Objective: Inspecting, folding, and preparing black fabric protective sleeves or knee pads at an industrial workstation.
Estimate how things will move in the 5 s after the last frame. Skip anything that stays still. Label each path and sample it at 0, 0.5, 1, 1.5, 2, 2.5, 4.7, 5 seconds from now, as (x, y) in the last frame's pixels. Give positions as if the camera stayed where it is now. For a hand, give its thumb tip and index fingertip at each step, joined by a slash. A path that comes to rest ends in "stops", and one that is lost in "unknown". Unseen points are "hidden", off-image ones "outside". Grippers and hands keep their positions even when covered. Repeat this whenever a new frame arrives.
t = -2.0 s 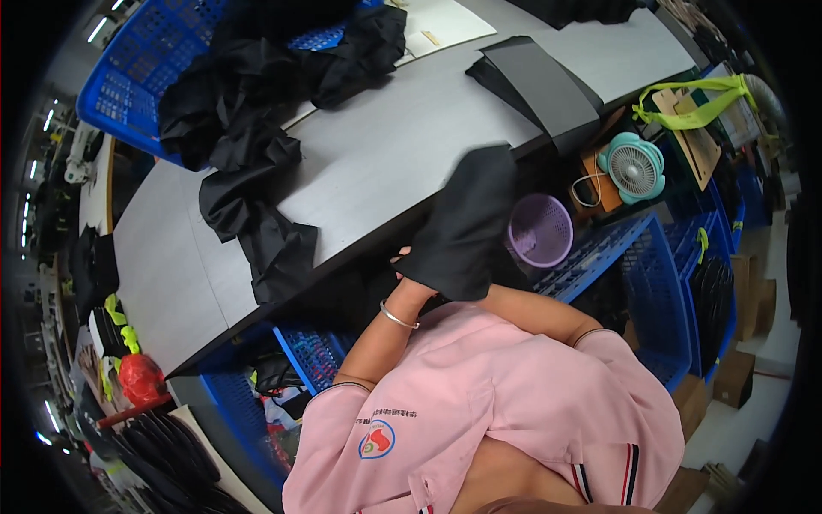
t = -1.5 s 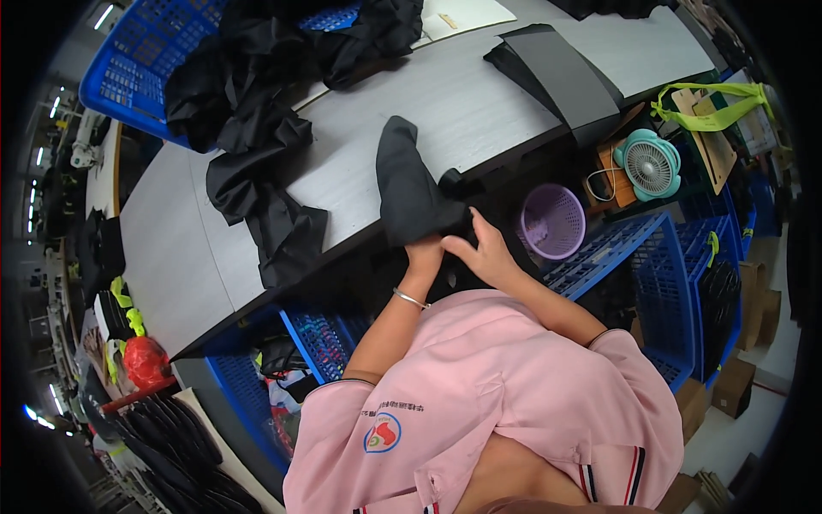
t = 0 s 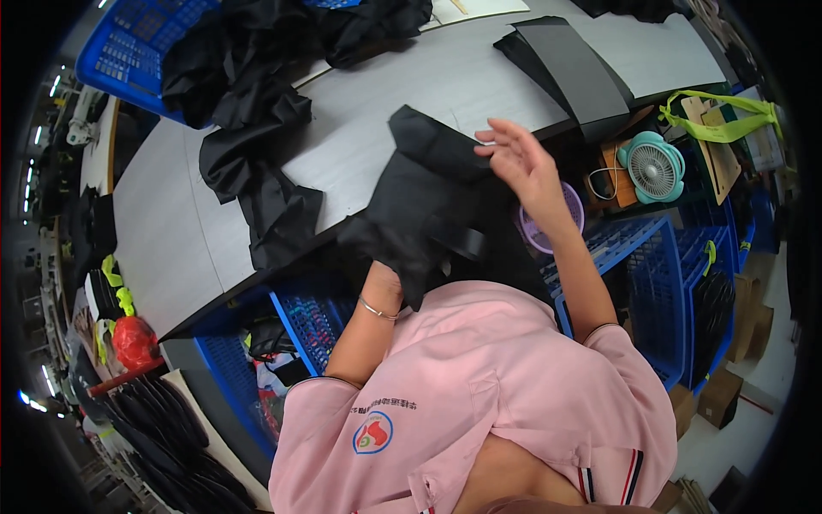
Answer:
black fabric sleeve with strap: (417, 206) (398, 185) (424, 120) (439, 112) (440, 114) (442, 99) (430, 95) (427, 89)
gray and black padding insert: (573, 71) (573, 71) (573, 71) (573, 71) (573, 71) (573, 71) (487, 208) (478, 189)
left hand: (439, 226)/(438, 192) (371, 192)/(391, 170) (362, 166)/(361, 160) (412, 123)/(431, 118) (427, 140)/(425, 128) (420, 135)/(420, 125) (430, 173)/(416, 159) (410, 133)/(408, 121)
right hand: (493, 159)/(490, 125) (487, 183)/(497, 170) (503, 125)/(499, 117) (461, 136)/(460, 122) (472, 131)/(461, 130) (424, 154)/(432, 152) (518, 226)/(511, 211) (504, 200)/(501, 179)

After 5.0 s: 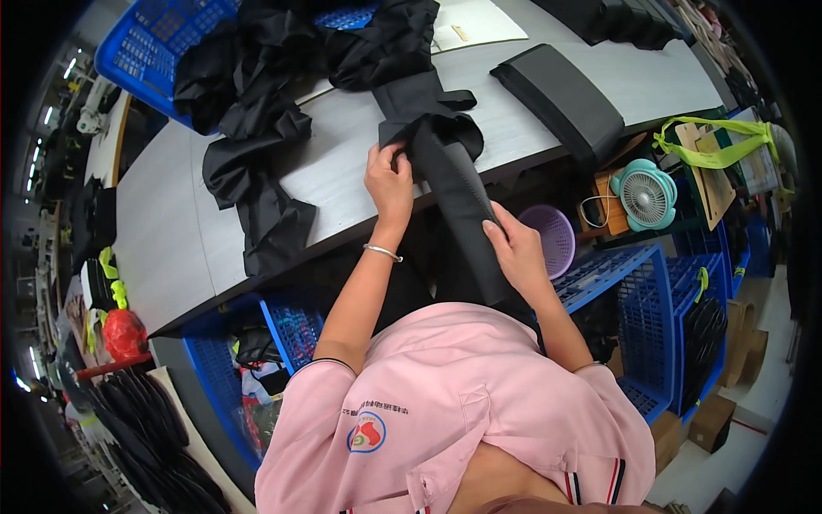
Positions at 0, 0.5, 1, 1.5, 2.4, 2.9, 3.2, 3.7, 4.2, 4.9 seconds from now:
black fabric sleeve with strap: (421, 113) (432, 139) (476, 139) (472, 159) (470, 134) (460, 122) (453, 135) (465, 146) (457, 169) (500, 247)
gray and black padding insert: (465, 212) (475, 223) (486, 235) (486, 235) hidden hidden hidden hidden hidden (516, 194)
left hand: (404, 155)/(402, 143) (470, 219)/(492, 204) (455, 211)/(448, 162) (471, 225)/(474, 182) (430, 204)/(427, 174) (439, 210)/(449, 205) (454, 212)/(464, 218) (428, 209)/(422, 209) (426, 171)/(408, 139) (465, 222)/(474, 216)
right hand: (489, 224)/(488, 203) (457, 192)/(457, 183) (498, 171)/(485, 158) (501, 177)/(482, 170) (475, 164)/(474, 149) (444, 205)/(441, 187) (445, 203)/(443, 192) (430, 215)/(441, 199) (434, 252)/(434, 232) (517, 224)/(500, 208)

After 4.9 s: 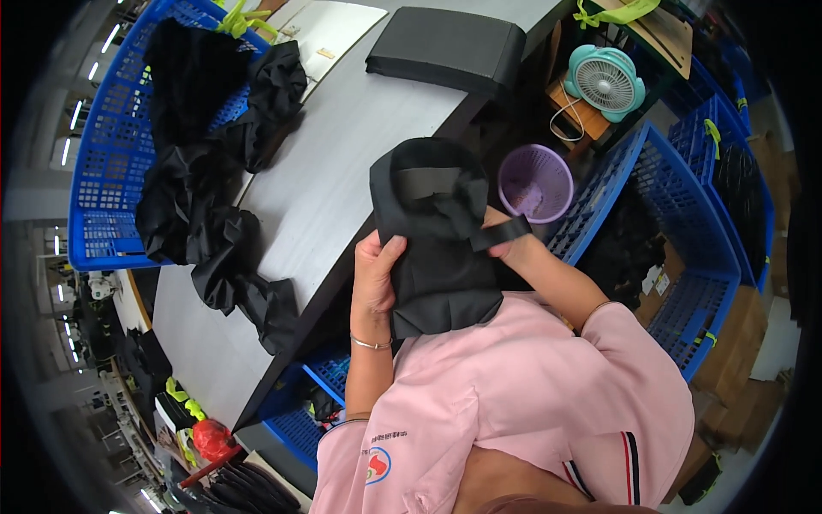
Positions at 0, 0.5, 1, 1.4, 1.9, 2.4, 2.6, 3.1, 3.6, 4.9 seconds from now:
black fabric sleeve with strap: (434, 244) (421, 243) (412, 240) (393, 237) (381, 201) (375, 202) (373, 205) (393, 221) (609, 217) hidden
black fabric sleeve with strap: (268, 310) (268, 310) (268, 310) (268, 310) (268, 310) (268, 310) (268, 310) (268, 310) (268, 310) (294, 240)
gray and black padding insert: (426, 184) (415, 180) (424, 196) (401, 196) (387, 146) (385, 147) (383, 146) hidden hidden hidden
left hand: (398, 235)/(406, 223) (390, 227)/(392, 219) (379, 229)/(378, 224) (359, 230)/(360, 226) (358, 277)/(362, 271) (376, 275)/(381, 290) (372, 276)/(379, 287) (377, 285)/(372, 278) (397, 261)/(399, 258) (290, 270)/(283, 259)
right hand: (450, 207)/(430, 200) (461, 202)/(451, 190) (446, 163)/(447, 154) (415, 175)/(425, 161) (409, 131)/(419, 130) (408, 131)/(420, 129) (409, 125)/(420, 124) (435, 177)/(438, 158) (621, 253)/(619, 244) (345, 264)/(328, 251)

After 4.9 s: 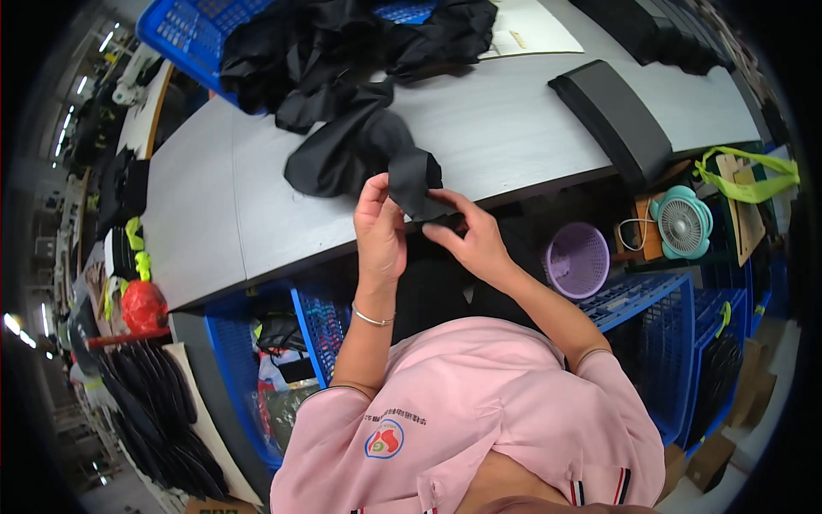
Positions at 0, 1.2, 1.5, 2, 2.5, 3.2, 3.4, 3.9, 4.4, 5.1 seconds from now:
black fabric sleeve with strap: (405, 167) (564, 223) (562, 218) (470, 203) (519, 281) (478, 243) (482, 267) (509, 260) (474, 235) (471, 171)
left hand: (396, 192)/(395, 177) (569, 315)/(569, 307) (544, 237)/(542, 235) (450, 127)/(461, 131) (513, 242)/(528, 244) (532, 205)/(514, 152) (526, 225)/(521, 179) (504, 263)/(509, 228) (487, 245)/(494, 218) (444, 203)/(452, 195)
right hand: (445, 224)/(440, 201) (547, 146)/(543, 139) (526, 175)/(523, 171) (544, 257)/(545, 237) (530, 217)/(528, 235) (562, 212)/(542, 207) (534, 239)/(534, 225) (574, 194)/(559, 185) (525, 214)/(534, 193) (559, 152)/(561, 151)

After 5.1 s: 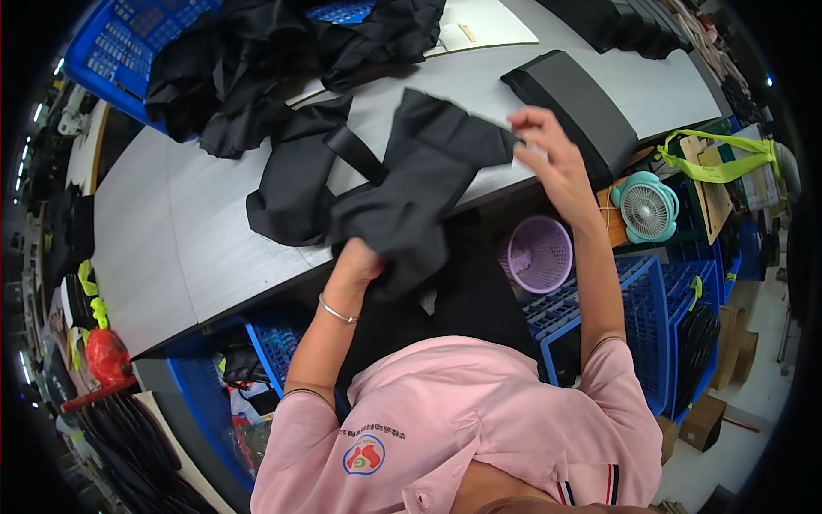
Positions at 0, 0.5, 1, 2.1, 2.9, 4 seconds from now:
black fabric sleeve with strap: (417, 186) (428, 148) (475, 150) (453, 118) (457, 130) (457, 130)
gray and black padding insert: (579, 108) (579, 108) (579, 108) (579, 108) (582, 98) (436, 216)
left hand: (392, 220)/(400, 209) (369, 169)/(377, 159) (415, 152)/(441, 149) (407, 169)/(385, 141) (507, 235)/(501, 189) (466, 246)/(459, 221)
right hand: (518, 156)/(520, 154) (494, 175)/(478, 165) (520, 157)/(492, 150) (501, 161)/(509, 140) (592, 171)/(599, 158) (497, 283)/(509, 262)

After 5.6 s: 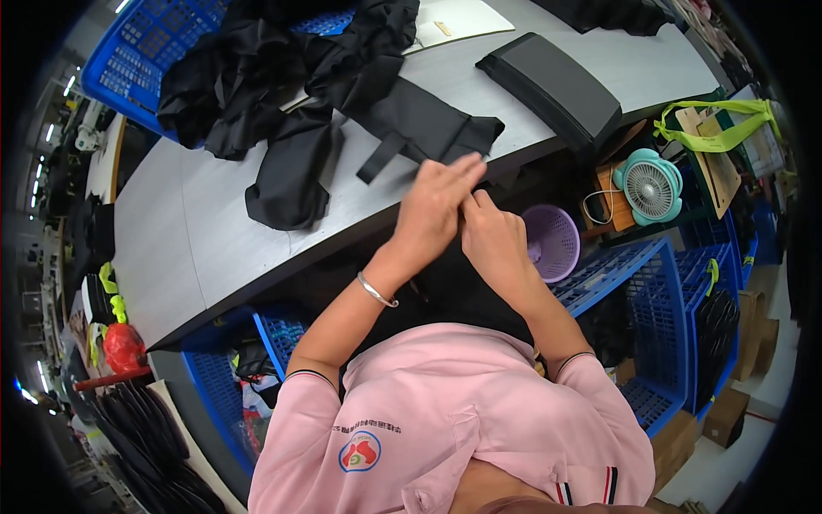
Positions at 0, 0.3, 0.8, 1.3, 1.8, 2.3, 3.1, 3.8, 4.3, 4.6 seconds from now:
black fabric sleeve with strap: (417, 126) (388, 143) (426, 112) (442, 132) (465, 160) (454, 148) (479, 104) (501, 115) (485, 114) (484, 121)
gray and black padding insert: hidden (438, 201) (452, 224) (466, 248) (473, 239) (479, 222) (488, 208) (494, 198) (508, 187) (508, 184)
left hand: (439, 191)/(472, 159) (424, 178)/(464, 148) (463, 235)/(505, 222) (437, 210)/(398, 162) (442, 228)/(455, 176) (455, 218)/(456, 167) (452, 192)/(479, 145) (467, 203)/(458, 141) (471, 186)/(490, 137) (477, 194)/(489, 143)
right hand: (467, 217)/(462, 184) (475, 237)/(463, 215) (452, 224)/(451, 216) (470, 201)/(458, 180) (487, 184)/(472, 172) (486, 166)/(471, 160) (472, 178)/(471, 175) (515, 135)/(504, 127) (519, 144)/(499, 130) (519, 147)/(497, 138)

